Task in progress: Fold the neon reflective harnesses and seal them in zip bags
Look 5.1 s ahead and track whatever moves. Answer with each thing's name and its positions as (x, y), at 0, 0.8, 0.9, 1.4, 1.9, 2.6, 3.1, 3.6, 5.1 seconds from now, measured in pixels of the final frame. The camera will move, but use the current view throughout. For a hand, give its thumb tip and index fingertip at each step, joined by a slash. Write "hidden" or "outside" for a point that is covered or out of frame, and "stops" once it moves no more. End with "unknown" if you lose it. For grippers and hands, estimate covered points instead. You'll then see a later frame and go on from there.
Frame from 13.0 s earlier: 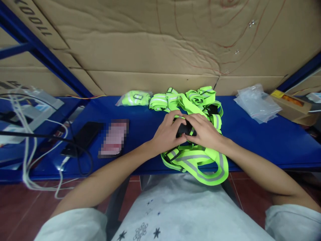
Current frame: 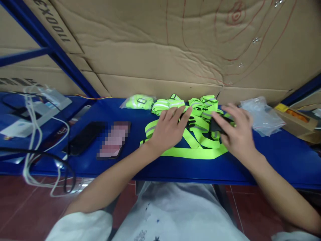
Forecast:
neon reflective harness with black buckle: (192, 137) (191, 136) (190, 136) (194, 136) (193, 139) (194, 141) (193, 142) (193, 141) (185, 139)
left hand: (180, 123)/(190, 109) (179, 129)/(195, 114) (180, 130)/(196, 116) (198, 149)/(194, 111) (192, 144)/(191, 124) (188, 146)/(189, 139) (192, 143)/(188, 143) (198, 148)/(200, 140) unknown
right hand: (222, 130)/(211, 116) (211, 134)/(196, 119) (209, 134)/(193, 120) (205, 136)/(196, 121) (205, 132)/(197, 130) (230, 143)/(204, 142) (207, 143)/(204, 140) (204, 132)/(200, 139) (192, 140)/(196, 118)

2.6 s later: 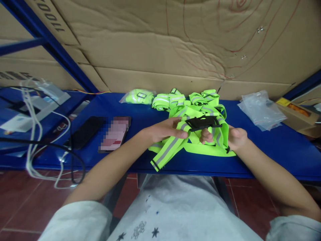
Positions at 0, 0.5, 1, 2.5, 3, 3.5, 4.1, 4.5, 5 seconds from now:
neon reflective harness with black buckle: (196, 134) (194, 135) (195, 134) (187, 132) (189, 134) (192, 135) (195, 133) (193, 132) (192, 137)
left hand: (190, 137)/(190, 132) (194, 135)/(189, 135) (199, 140)/(201, 133) unknown
right hand: (232, 135)/(206, 135) (209, 135)/(205, 133) (206, 125)/(202, 132) (193, 133)/(198, 110) (198, 124)/(195, 122) (196, 121)/(201, 134) (211, 117)/(210, 124) (206, 117)/(206, 110) (200, 129)/(203, 115)

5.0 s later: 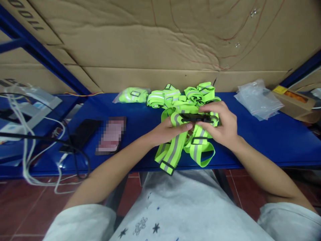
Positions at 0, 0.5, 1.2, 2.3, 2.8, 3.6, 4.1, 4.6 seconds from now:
left hand: (194, 126)/(195, 126) (194, 125)/(194, 113) (197, 135)/(194, 125) (198, 136)/(199, 122) (199, 138)/(194, 129) (201, 146)/(202, 140) (202, 151)/(207, 145) (195, 125)/(196, 127)
right hand: (196, 123)/(197, 108) (189, 122)/(187, 116) (191, 131)/(187, 114) (197, 113)/(190, 115) (192, 130)/(185, 111) (187, 129)/(188, 123) (194, 117)/(205, 128) (193, 124)/(195, 114)

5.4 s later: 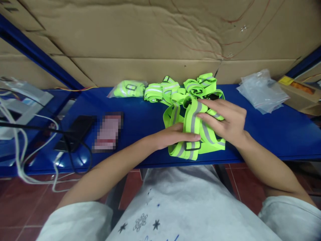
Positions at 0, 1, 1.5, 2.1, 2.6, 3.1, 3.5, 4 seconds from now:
neon reflective harness with black buckle: (193, 127) (189, 61) (191, 79) (194, 106) (192, 117) (189, 123) (182, 128) (189, 125)
left hand: (203, 140)/(204, 136) (208, 82)/(193, 72) (219, 114)/(226, 101) (195, 128)/(197, 127) (188, 144)/(198, 113) (202, 137)/(206, 131) (199, 133)/(200, 133) (201, 142)/(207, 136)

